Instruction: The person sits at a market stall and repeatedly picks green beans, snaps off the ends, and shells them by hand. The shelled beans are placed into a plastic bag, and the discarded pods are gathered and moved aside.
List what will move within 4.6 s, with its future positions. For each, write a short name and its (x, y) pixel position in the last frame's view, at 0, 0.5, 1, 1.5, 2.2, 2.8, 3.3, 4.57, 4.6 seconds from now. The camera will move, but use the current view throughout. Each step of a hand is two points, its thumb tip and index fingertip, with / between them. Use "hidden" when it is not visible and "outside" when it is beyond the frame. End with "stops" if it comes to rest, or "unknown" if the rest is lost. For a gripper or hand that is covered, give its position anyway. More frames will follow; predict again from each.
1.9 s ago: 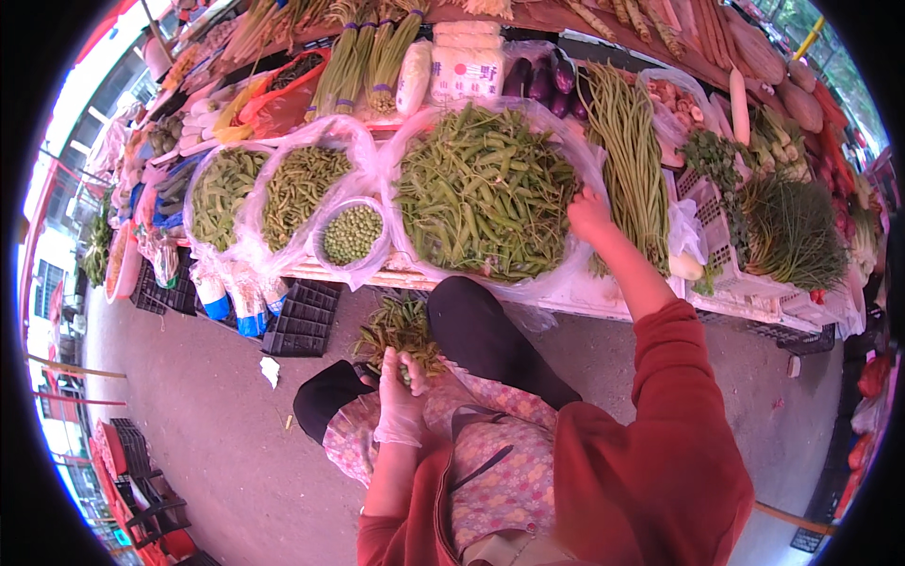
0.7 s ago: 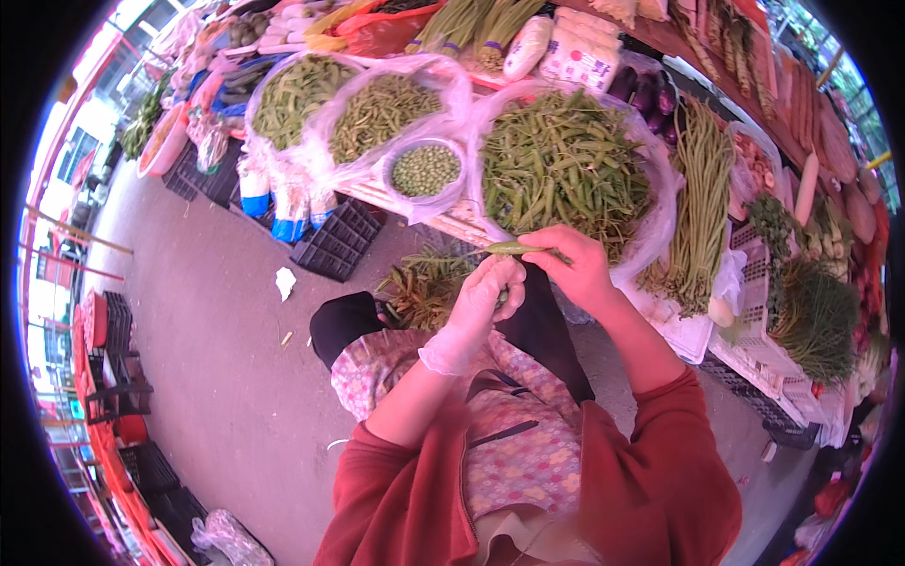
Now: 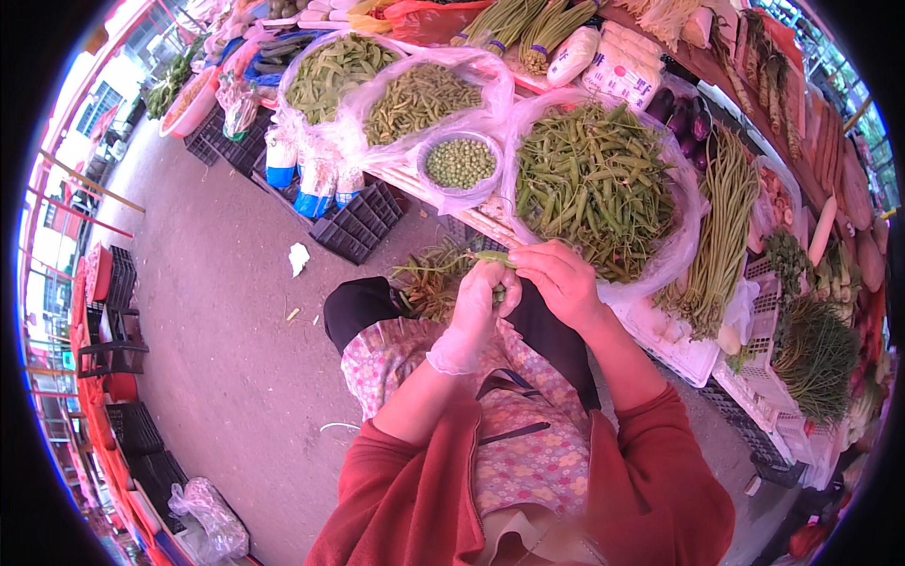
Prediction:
green pea pod: (493, 258) (486, 261) (493, 288) (468, 324) (463, 321) hidden hidden hidden hidden
handful of shelled peas: (498, 294) (491, 293) hidden hidden (450, 347) (455, 262) (459, 201) hidden hidden
left hand: (499, 266)/(507, 279) (488, 266)/(499, 282) (496, 297)/(511, 312) (476, 340)/(474, 350) (456, 328)/(460, 340) (467, 290)/(485, 300) (442, 177)/(458, 182) (354, 207)/(368, 205) (352, 206)/(366, 204)
right hand: (523, 271)/(519, 257) (512, 274)/(511, 259) (494, 300)/(495, 284) (472, 319)/(470, 315) (477, 327)/(469, 322) (469, 313)/(463, 311) (525, 281)/(508, 284) (470, 151)/(466, 145) (469, 149)/(465, 145)

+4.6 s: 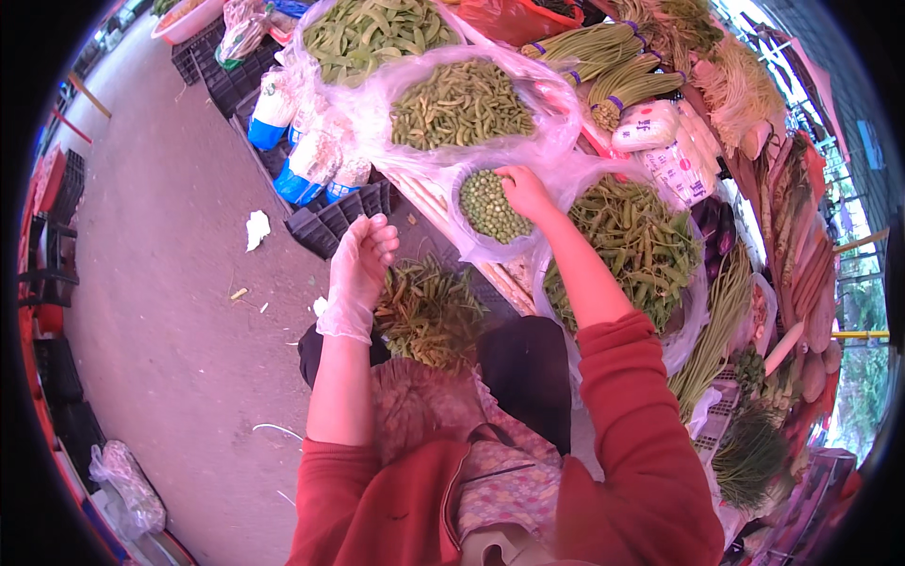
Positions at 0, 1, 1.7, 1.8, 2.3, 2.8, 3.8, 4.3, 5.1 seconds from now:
left hand: (361, 220)/(379, 223) (348, 220)/(367, 222) (348, 220)/(368, 221) (347, 219)/(366, 221) (342, 221)/(361, 221) (343, 219)/(360, 219) (344, 311)/(353, 331) (336, 351)/(351, 363) (316, 333)/(314, 332)
right hand: (504, 181)/(499, 173) (497, 213)/(506, 214) (475, 187)/(485, 181) (471, 205)/(476, 194) (528, 212)/(527, 207) (688, 215)/(703, 208) (597, 253)/(582, 231) (522, 230)/(496, 214) (447, 287)/(444, 268)

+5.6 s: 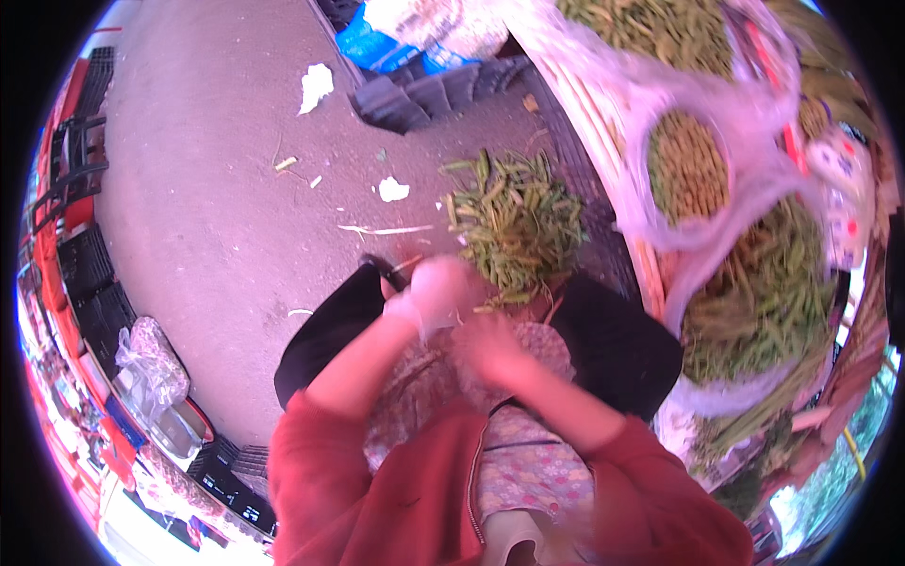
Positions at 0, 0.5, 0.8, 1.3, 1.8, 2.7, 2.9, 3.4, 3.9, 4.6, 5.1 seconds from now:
left hand: (461, 296)/(456, 290) (502, 305)/(493, 297) (488, 305)/(478, 285) (410, 376)/(408, 352) (197, 434)/(216, 410) (217, 443)/(233, 445) (206, 428)/(221, 431) (162, 439)/(174, 445) (156, 423)/(170, 433) (165, 403)/(177, 403) (136, 397)/(140, 397)
right hand: (470, 356)/(462, 339) (505, 340)/(499, 330) (503, 338)/(501, 314) (534, 373)/(531, 345) (241, 369)/(251, 344) (91, 352)/(96, 340) (99, 355)/(103, 342) (100, 366)/(97, 354) (118, 347)/(113, 327) (137, 346)/(135, 335) (121, 355)/(129, 362)

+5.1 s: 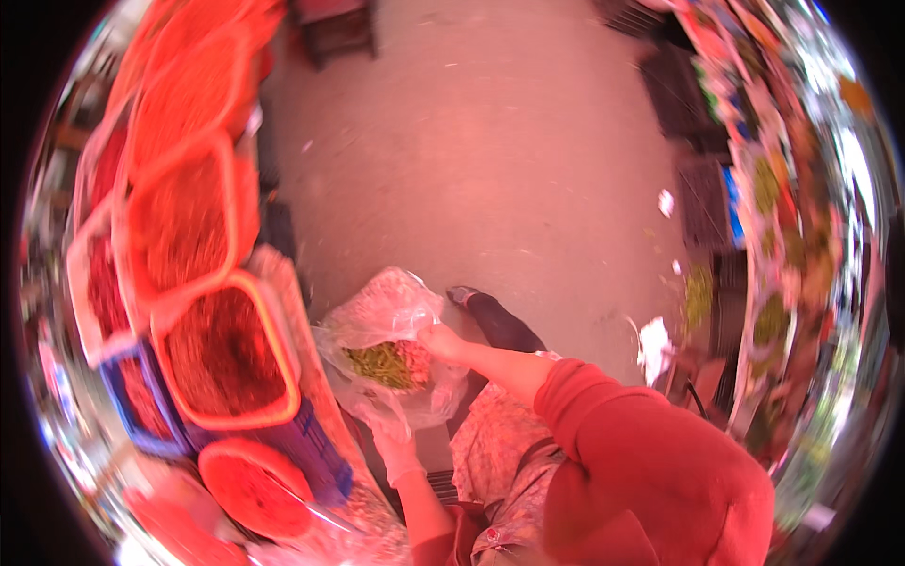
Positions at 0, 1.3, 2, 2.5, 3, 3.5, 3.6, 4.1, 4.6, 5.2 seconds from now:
large clear plastic bag of scraps: (389, 354) (695, 317) (674, 290) stops
red wooden chair: (700, 385) (700, 385) (700, 385) (696, 404) (711, 418) (682, 452) (680, 453) (698, 436) (698, 436) hidden
left hand: (368, 411)/(378, 411) (732, 252)/(734, 261) (731, 199)/(711, 190) (690, 344)/(678, 339) (707, 345)/(697, 341) (704, 403)/(694, 404) (697, 413)/(686, 415) (697, 393)/(686, 381) (688, 364)/(673, 353) (677, 333)/(659, 332)
right hand: (417, 329)/(421, 345) (734, 365)/(723, 355) (698, 382)/(694, 387) (725, 446)/(718, 443) (743, 457)/(742, 458) (698, 491)/(699, 488) (697, 493)/(698, 489) (712, 438)/(708, 438) (697, 362)/(700, 348) (671, 344)/(672, 333)

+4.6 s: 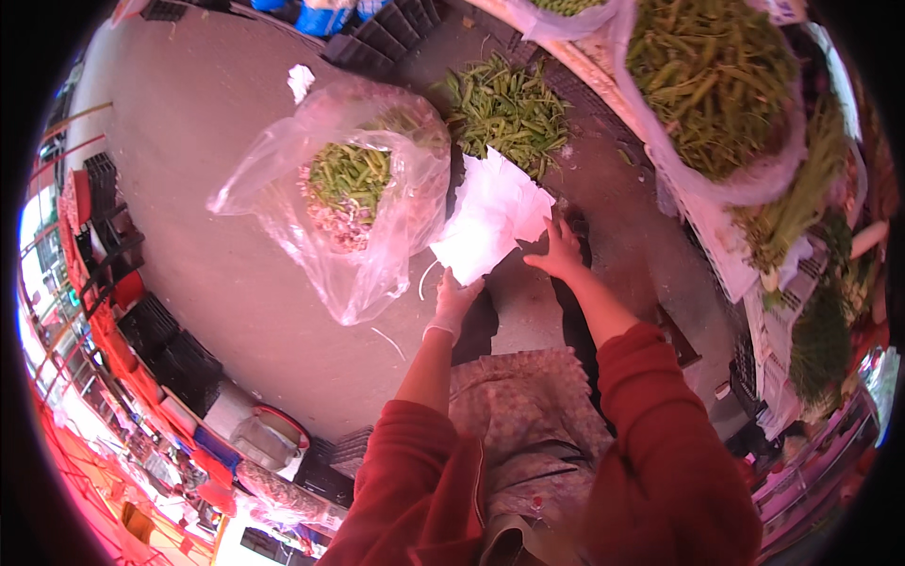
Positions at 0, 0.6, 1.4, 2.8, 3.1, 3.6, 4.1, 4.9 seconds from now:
large clear plastic bag of scraps: (346, 191) (346, 191) (346, 191) (346, 191) (346, 191) (363, 174) (349, 182) (349, 182)
large sheet of white paper: (492, 215) (477, 226) (502, 109) (393, 217) (283, 241) (342, 212) stops
large bunch of empty pea pods: hidden hidden hidden hidden hidden hidden (503, 116) (422, 157)
left hand: (484, 283)/(452, 265) (501, 198)/(479, 203) (463, 124)/(499, 102) (400, 212)/(354, 186) (292, 225)/(259, 244) (404, 180)/(391, 162) (493, 121)/(470, 120) (442, 222)/(411, 197)
right hand: (529, 262)/(547, 217) (516, 212)/(515, 189) (516, 88)/(514, 76) (386, 205)/(380, 181) (375, 227)/(362, 195) (484, 141)/(464, 151) (513, 116)/(530, 106) (466, 227)/(470, 177)

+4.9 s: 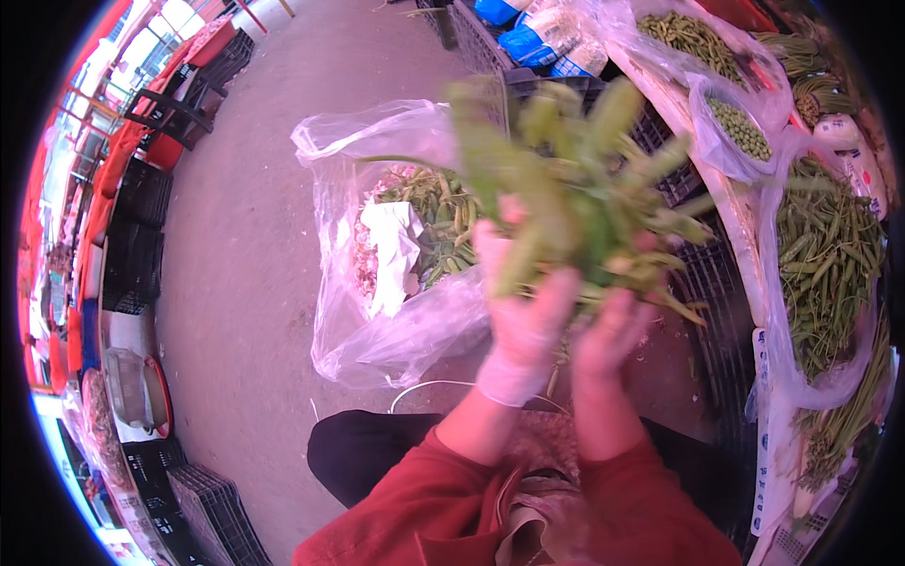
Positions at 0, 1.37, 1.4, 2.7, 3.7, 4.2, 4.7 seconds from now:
large bunch of empty pea pods: (573, 191) (430, 242) (430, 242) (430, 242) (430, 242) hidden hidden
handful of empty pea pods: hidden (562, 340) (562, 340) (548, 342) (283, 215) hidden hidden
single empty pea pod: hidden hidden hidden hidden (506, 410) (506, 410) (491, 376)
left hand: (565, 272)/(536, 221) (535, 387)/(540, 374) (533, 389)/(538, 379) (562, 317)/(555, 312) (289, 184)/(290, 173) (458, 345)/(465, 326) (509, 408)/(509, 406)
right hand: (607, 287)/(628, 237) (577, 344)/(596, 327) (569, 349)/(586, 330) (549, 337)/(545, 335) (548, 363)/(556, 350) (497, 375)/(496, 357) (503, 374)/(502, 369)

